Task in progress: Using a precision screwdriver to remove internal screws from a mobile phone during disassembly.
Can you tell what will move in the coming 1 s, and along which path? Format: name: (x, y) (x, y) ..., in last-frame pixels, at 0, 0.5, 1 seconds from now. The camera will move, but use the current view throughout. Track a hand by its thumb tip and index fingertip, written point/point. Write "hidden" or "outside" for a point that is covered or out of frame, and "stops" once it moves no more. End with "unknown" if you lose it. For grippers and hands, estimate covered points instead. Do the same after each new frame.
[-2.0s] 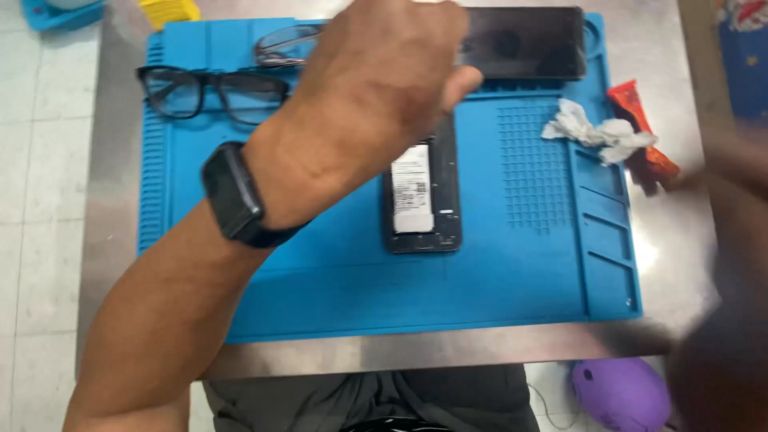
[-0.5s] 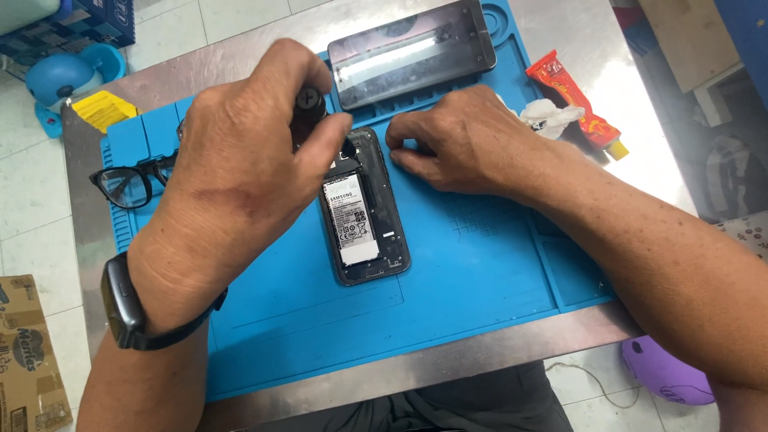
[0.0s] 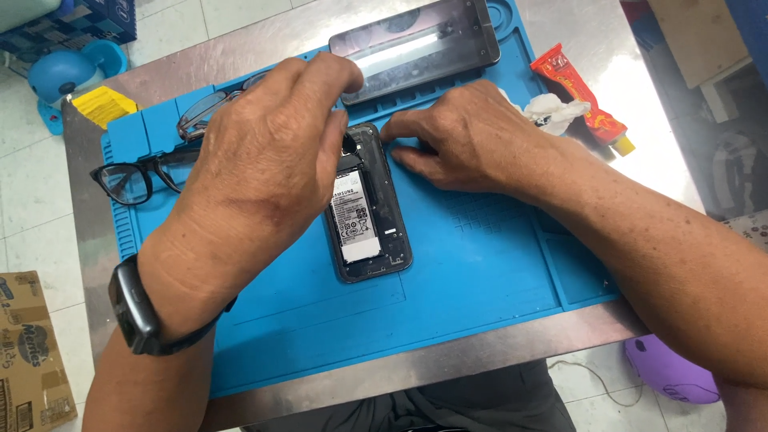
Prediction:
black precision screwdriver: (348, 142) (323, 101) (323, 95)
left hand: (336, 121)/(350, 89) (343, 95)/(331, 74) (335, 89)/(334, 63)

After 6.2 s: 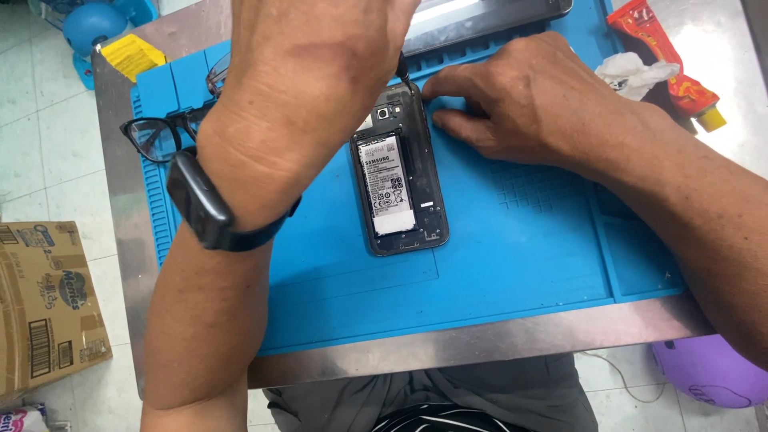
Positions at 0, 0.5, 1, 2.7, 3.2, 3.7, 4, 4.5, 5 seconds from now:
right hand: (449, 112)/(425, 89) (449, 113)/(426, 89) (442, 112)/(427, 94) (452, 113)/(422, 90) (445, 106)/(461, 104) (447, 113)/(424, 91) stops

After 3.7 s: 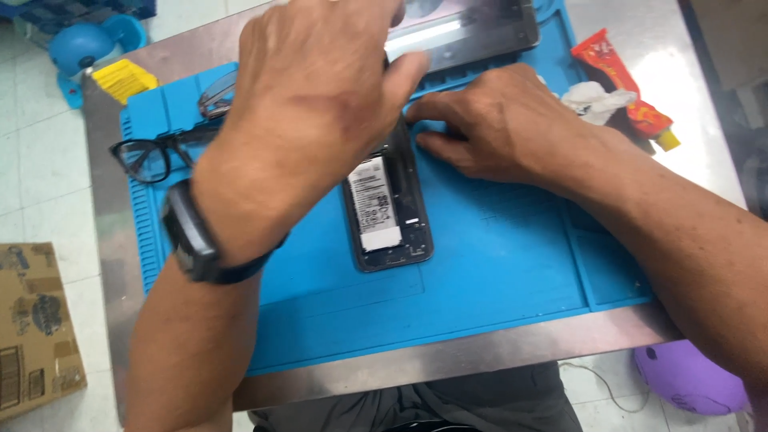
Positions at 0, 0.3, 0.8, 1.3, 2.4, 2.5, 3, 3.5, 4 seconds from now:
black precision screwdriver: hidden (389, 94) (392, 104) hidden (285, 110) (288, 109) (302, 94) (314, 80) (334, 101)
left hand: (401, 61)/(392, 16) (405, 24)/(358, 10) (401, 32)/(376, 23) (363, 67)/(398, 16) (306, 92)/(304, 78) (308, 91)/(306, 79) (368, 48)/(336, 27) (346, 42)/(302, 61) (332, 43)/(318, 43)

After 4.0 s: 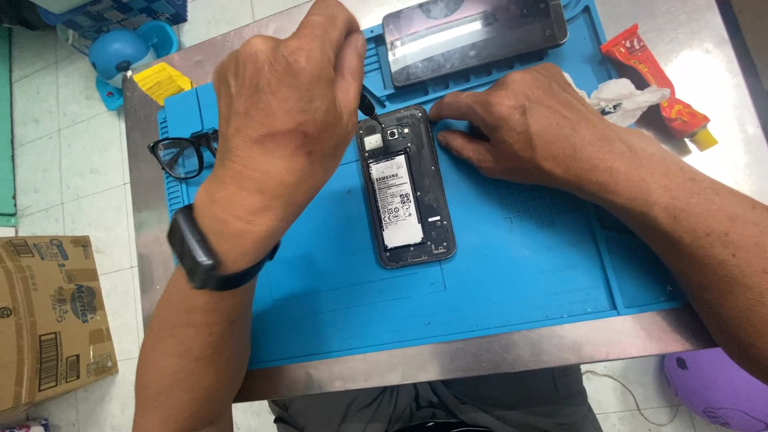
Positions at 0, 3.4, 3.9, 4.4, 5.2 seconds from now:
left hand: (362, 42)/(349, 42) (345, 193)/(340, 179) (330, 147)/(311, 122) (361, 65)/(335, 27) (325, 120)/(351, 81)

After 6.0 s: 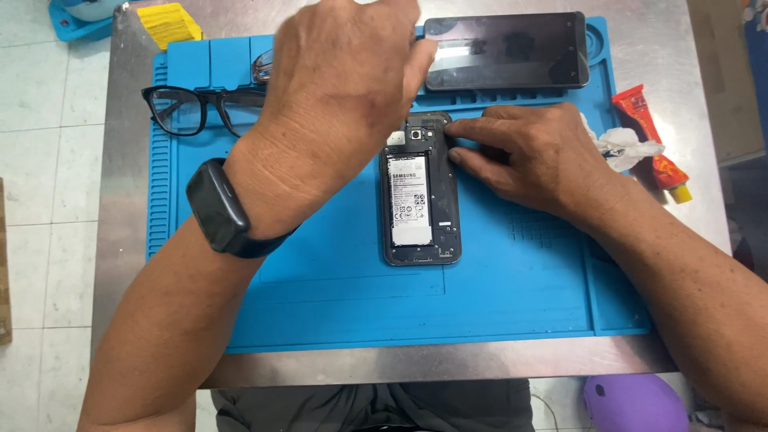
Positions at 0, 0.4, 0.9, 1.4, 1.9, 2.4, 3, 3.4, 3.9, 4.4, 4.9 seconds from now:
black precision screwdriver: hidden hidden (432, 49) (410, 57) (407, 78) (413, 75) hidden hidden hidden hidden hidden
left hand: (432, 40)/(393, 38) (418, 49)/(414, 25) (403, 52)/(422, 40) (434, 51)/(399, 28) (414, 83)/(419, 51) (401, 89)/(426, 50) (422, 71)/(438, 41) (414, 74)/(434, 43) (419, 98)/(455, 60) (420, 24)/(402, 47) (428, 51)/(422, 39)

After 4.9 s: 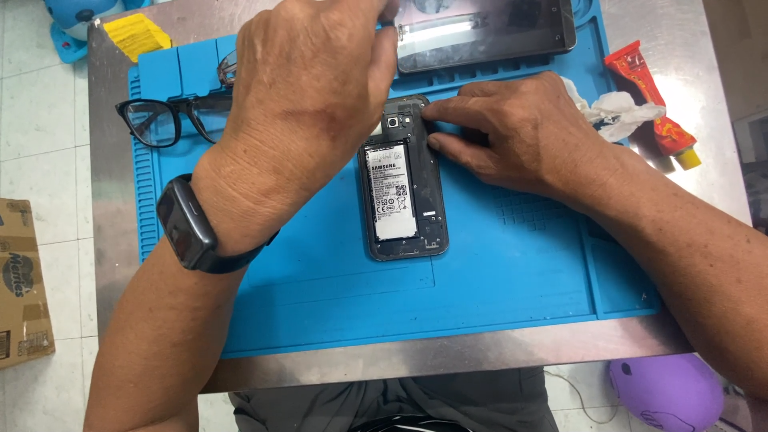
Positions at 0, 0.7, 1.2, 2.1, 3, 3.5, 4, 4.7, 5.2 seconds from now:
black precision screwdriver: hidden (299, 115) (302, 119) (323, 89) (336, 85) (339, 84) (349, 86) (320, 97) (318, 97)
left hand: (387, 32)/(376, 19) (329, 95)/(320, 59) (330, 107)/(324, 66) (345, 97)/(344, 56) (348, 90)/(354, 53) (335, 89)/(352, 55) (377, 83)/(358, 55) (325, 95)/(343, 50) (335, 87)/(357, 57)

